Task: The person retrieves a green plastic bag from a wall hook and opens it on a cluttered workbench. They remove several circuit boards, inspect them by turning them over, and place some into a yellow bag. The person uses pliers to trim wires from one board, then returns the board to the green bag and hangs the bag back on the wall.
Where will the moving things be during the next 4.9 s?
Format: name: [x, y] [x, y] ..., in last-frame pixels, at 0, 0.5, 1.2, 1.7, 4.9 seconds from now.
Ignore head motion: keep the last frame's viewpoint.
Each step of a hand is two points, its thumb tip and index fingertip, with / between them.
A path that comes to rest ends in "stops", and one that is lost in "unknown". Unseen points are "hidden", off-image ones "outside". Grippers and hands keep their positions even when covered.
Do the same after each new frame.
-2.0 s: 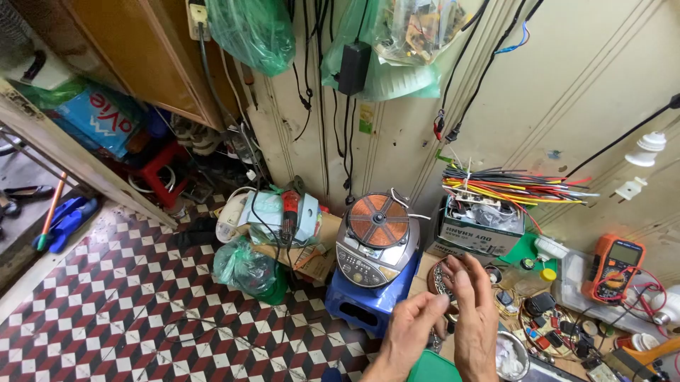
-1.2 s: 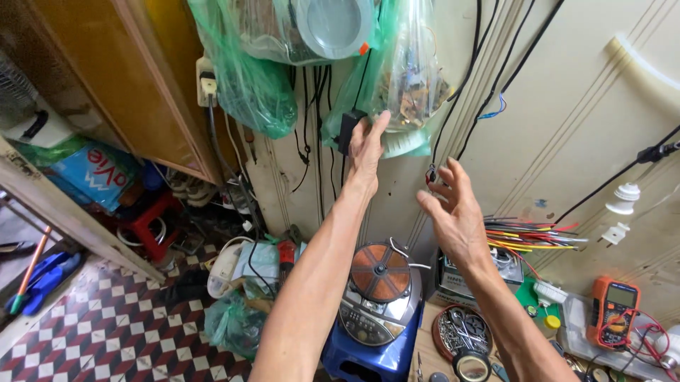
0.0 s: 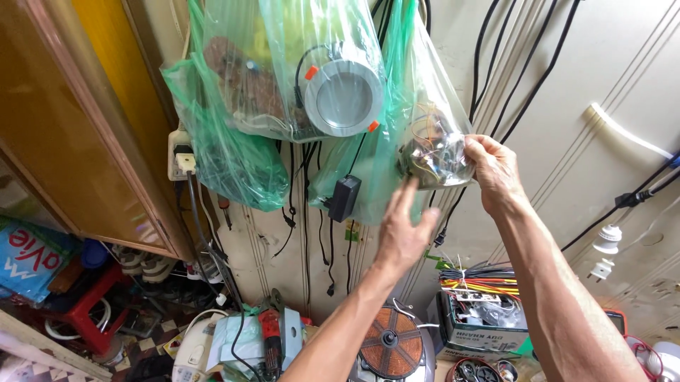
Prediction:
large green plastic bag: [292, 69] [292, 69] [290, 38] [279, 38] [427, 301]
clear plastic bag of small parts: [436, 136] [431, 129] [401, 125] [413, 134] [413, 134]
yellow plastic bag of circuit boards: [289, 27] [289, 27] [289, 27] [289, 27] [490, 302]
left hand: [434, 211]/[407, 177] [383, 194]/[370, 173] [287, 124]/[277, 118] [277, 126]/[271, 115] [379, 343]/[418, 337]
right hand: [468, 141]/[460, 143] [445, 166]/[465, 135] [380, 162]/[414, 103] [367, 160]/[384, 101] unknown

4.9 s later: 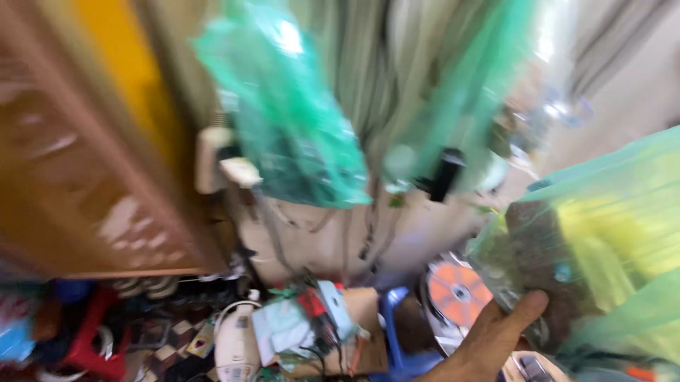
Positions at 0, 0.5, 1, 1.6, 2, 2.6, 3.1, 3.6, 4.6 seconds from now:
large green plastic bag: [595, 255] outside hidden outside outside outside outside outside outside
yellow plastic bag of circuit boards: [622, 244] outside outside outside outside outside outside outside outside
left hand: [538, 297]/[541, 284] outside outside outside outside outside outside outside outside

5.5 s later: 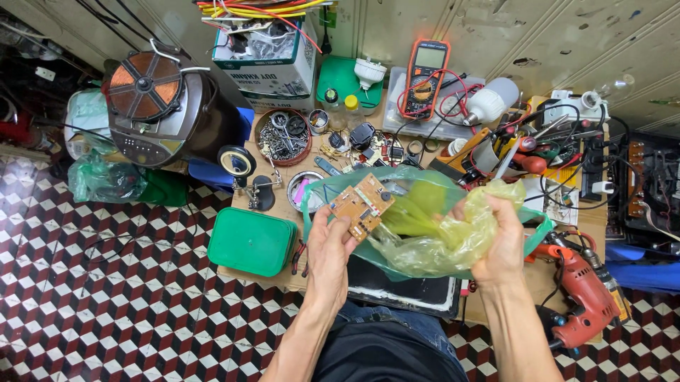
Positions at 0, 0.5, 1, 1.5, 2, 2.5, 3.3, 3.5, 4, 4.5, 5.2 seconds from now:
large green plastic bag: [414, 202] [414, 202] [414, 202] [414, 202] [414, 202] [414, 202] [414, 202] [414, 202] [414, 202] [414, 202] [422, 220]
yellow plastic bag of circuit boards: [425, 212] [420, 247] [444, 224] [625, 244] [652, 291] [623, 192] [578, 40] [497, 63] [472, 94] stops
crumpled pale yellow plastic bag: [441, 249] [428, 277] [458, 272] [576, 322] [592, 330] [573, 264] [550, 102] [497, 104] [599, 153] [419, 324] [476, 284]
small orange circuit board: [361, 206] [333, 200] [330, 207] [398, 210] [441, 225] [395, 223] [399, 236] [393, 239] [412, 243] [349, 238] [391, 240]
left hand: [345, 217]/[346, 200] [324, 213]/[320, 195] [327, 214]/[328, 201] [364, 218]/[367, 203] [391, 224]/[394, 216] [361, 225]/[365, 212] [365, 242]/[364, 228] [361, 250]/[356, 237] [368, 248]/[365, 235] [308, 236]/[311, 225] [374, 227]/[373, 227]
right hand: [484, 200]/[458, 196] [428, 262]/[434, 226] [469, 232]/[471, 208] [582, 234]/[549, 217] outside outside/[678, 202] [644, 12]/[639, 4] [555, 37]/[542, 36] [651, 85]/[641, 81] [416, 293]/[397, 260] [464, 248]/[484, 218]

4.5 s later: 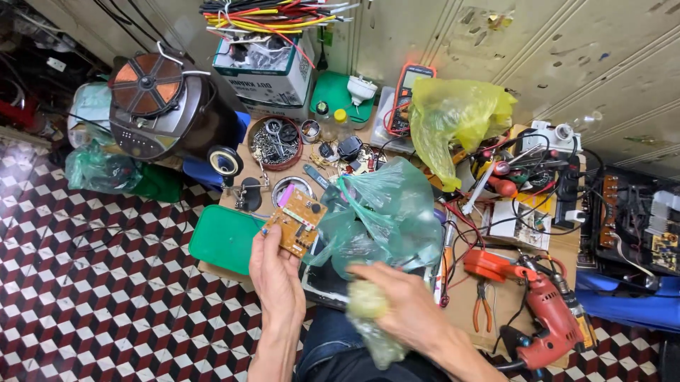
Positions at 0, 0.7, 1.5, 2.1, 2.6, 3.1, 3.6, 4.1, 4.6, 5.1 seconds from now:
large green plastic bag: [380, 221] [387, 222] [391, 222] [402, 218] [412, 229] [412, 221] [365, 229] [365, 229] [395, 226] [399, 226]
crumpled pale yellow plastic bag: [374, 322] [438, 292] [456, 303] [458, 302] [463, 296] [436, 283] [391, 267] [379, 266] [421, 292] [419, 293]
small orange circuit board: [296, 222] [354, 239] [397, 234] [374, 227] stops
long yellow circuit board with white label: hidden hidden hidden [388, 215] [391, 203] [371, 181] [368, 190] [352, 201] [331, 198] [328, 199]
left hand: [275, 228]/[281, 219] [349, 230]/[348, 231] [393, 222]/[391, 222] [361, 216]/[366, 205] [364, 228]/[370, 193] [338, 215]/[366, 219] [338, 224]/[365, 225] [343, 226]/[353, 216] [333, 222]/[341, 211] [330, 223]/[339, 212]
right hand: [375, 292]/[360, 259] [430, 256]/[452, 230] [450, 263]/[458, 242] [459, 259]/[465, 242] [459, 249]/[472, 221] [435, 225]/[441, 212] [388, 203]/[384, 190] [374, 215]/[373, 195] [409, 252]/[413, 236] [405, 254]/[421, 232]

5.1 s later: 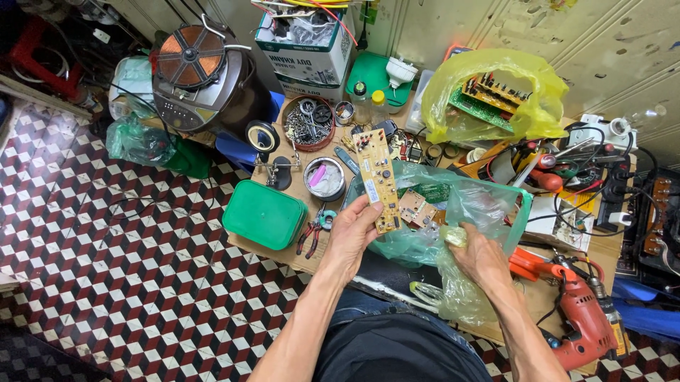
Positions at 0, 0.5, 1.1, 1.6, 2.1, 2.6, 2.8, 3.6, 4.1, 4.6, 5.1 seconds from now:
large green plastic bag: [452, 212] [442, 203] [427, 200] [426, 207] [420, 201] [435, 205] [428, 202] stops
crumpled pale yellow plastic bag: [457, 284] [441, 278] [439, 264] [450, 266] [439, 260] [462, 275] [448, 246] [467, 251] [494, 263] [513, 271] [518, 263]
long yellow circuit board with white label: [377, 180] [360, 189] [359, 212] [344, 202] [344, 197] [356, 197] [359, 197] [349, 203] [346, 215] [409, 217] hidden
long orange circuit board with red wires: hidden hidden hidden [419, 212] [418, 210] [423, 218] [409, 202] [433, 213] [443, 228] [456, 236] [444, 235]
left hand: [378, 205]/[386, 194] [363, 208]/[370, 200] [358, 230]/[367, 225] [341, 226]/[348, 217] [342, 223]/[350, 218] [348, 222]/[356, 214] [355, 223]/[364, 211] [343, 222]/[352, 217] [340, 232]/[344, 224] [384, 230]/[386, 228] [445, 248]/[435, 224]
right hand: [446, 244]/[463, 224] [428, 233]/[438, 247] [414, 224]/[423, 207] [449, 222]/[451, 210] [420, 223]/[440, 203] [442, 232]/[459, 236] [436, 204]/[428, 196] [452, 225]/[452, 216] [467, 238]/[462, 227] [480, 247]/[478, 237] [474, 247]/[461, 229]

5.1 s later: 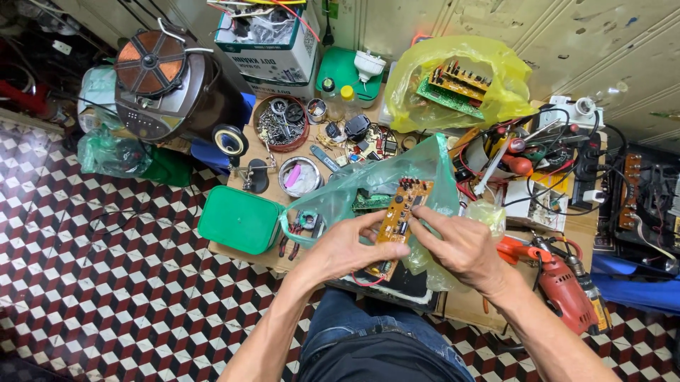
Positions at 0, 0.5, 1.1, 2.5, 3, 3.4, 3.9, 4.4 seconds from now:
crumpled pale yellow plastic bag: [457, 249] [410, 244] [430, 229] [348, 5] [331, 41] stops
long orange circuit board with red wires: [398, 226] [329, 190] [381, 177] [302, 158] [316, 144] [330, 130] [351, 108] [399, 120]
left hand: [398, 239]/[393, 216] [329, 211]/[349, 193] [398, 206]/[401, 194] [314, 174]/[310, 161] unknown
right hand: [428, 236]/[413, 219] [466, 166]/[464, 161] [488, 149]/[466, 154] [369, 22]/[375, 2] [333, 50]/[329, 46] [334, 49]/[328, 37] [416, 149]/[413, 140] [428, 182]/[446, 163]

